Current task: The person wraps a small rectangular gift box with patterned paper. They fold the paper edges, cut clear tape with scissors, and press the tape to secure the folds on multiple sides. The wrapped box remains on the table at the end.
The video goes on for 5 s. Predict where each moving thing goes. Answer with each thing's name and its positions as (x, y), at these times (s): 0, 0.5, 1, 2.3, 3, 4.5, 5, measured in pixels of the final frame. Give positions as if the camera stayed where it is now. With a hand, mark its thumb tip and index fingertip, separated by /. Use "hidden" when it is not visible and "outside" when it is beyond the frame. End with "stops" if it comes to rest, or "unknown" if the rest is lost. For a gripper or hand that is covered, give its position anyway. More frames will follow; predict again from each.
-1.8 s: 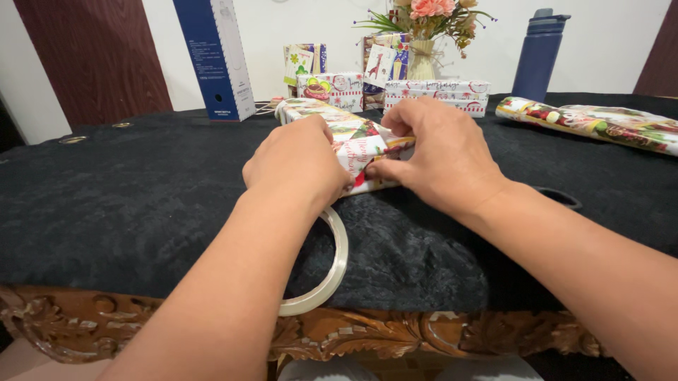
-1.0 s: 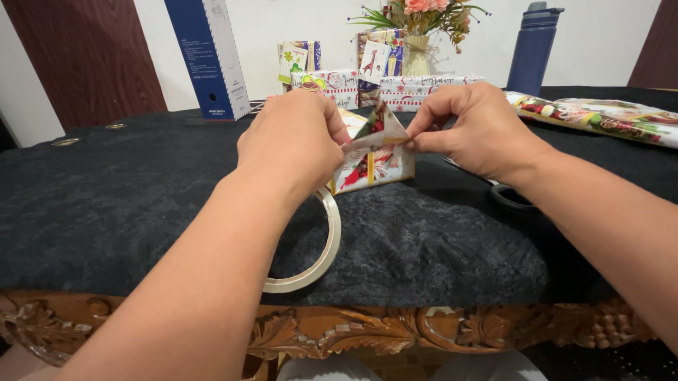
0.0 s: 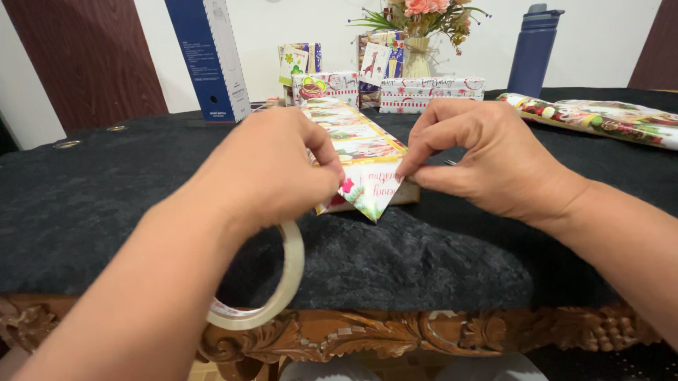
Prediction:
roll of clear tape: (246, 267) (239, 258) (221, 260) (243, 252) (247, 249) (271, 233) (271, 225)
left hand: (330, 181)/(328, 178) (338, 169)/(319, 164) (321, 180)/(309, 165) (323, 187)/(328, 154) (340, 180)/(326, 153) (364, 174)/(330, 152) (344, 150)/(310, 151)
right hand: (418, 179)/(403, 173) (398, 160)/(397, 151) (403, 165)/(407, 157) (412, 158)/(405, 148) (420, 158)/(415, 150) (385, 167)/(387, 145) (392, 181)/(393, 160)

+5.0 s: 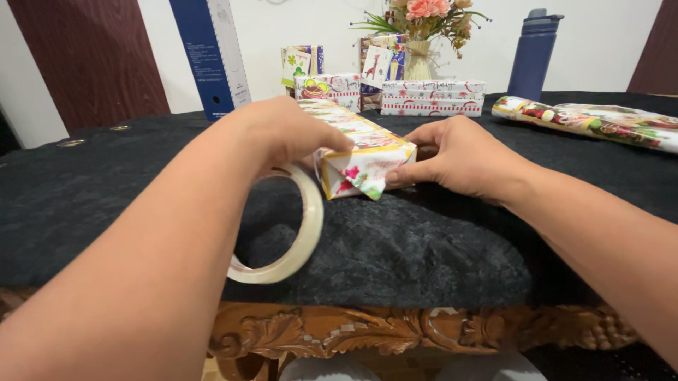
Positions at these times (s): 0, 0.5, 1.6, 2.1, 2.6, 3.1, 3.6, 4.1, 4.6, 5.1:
gift box in Christmas paper with gold stripes: (351, 144) (340, 114) (357, 151) (355, 153) (355, 154) (356, 158) (355, 159) (353, 158) (356, 155) (351, 153)
roll of clear tape: (272, 222) (359, 285) (272, 279) (245, 296) (253, 293) (258, 296) (266, 299) (270, 298) (271, 296) (248, 295)
left hand: (346, 148)/(312, 150) (407, 158)/(399, 174) (371, 213)/(345, 157) (354, 228)/(322, 170) (385, 215)/(329, 171) (375, 193)/(333, 166) (379, 187)/(331, 167) (378, 185)/(328, 172) (380, 189)/(330, 173) (359, 224)/(328, 171)
right hand: (393, 179)/(394, 159) (394, 122)/(348, 53) (437, 201)/(433, 190) (433, 211)/(440, 197) (417, 196)/(405, 162) (403, 191)/(402, 167) (391, 163)/(400, 157) (401, 152)/(396, 150) (392, 163)/(394, 167) (390, 165)/(390, 167)

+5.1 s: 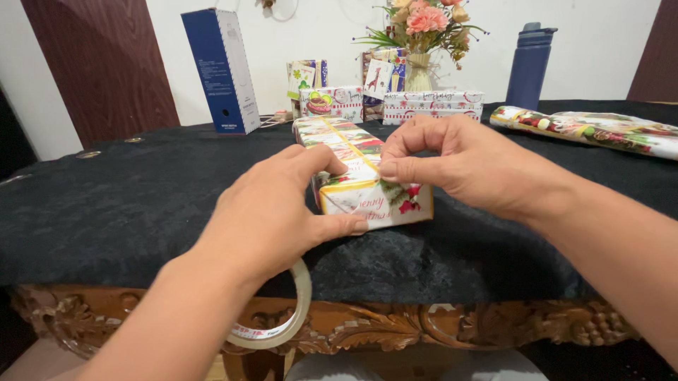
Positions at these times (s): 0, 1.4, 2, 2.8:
left hand: (360, 227)/(331, 179) (363, 228)/(320, 179) (363, 227)/(323, 184) (364, 210)/(325, 178)
right hand: (389, 173)/(389, 174) (377, 198)/(371, 176) (379, 185)/(378, 182) (375, 189)/(373, 175)

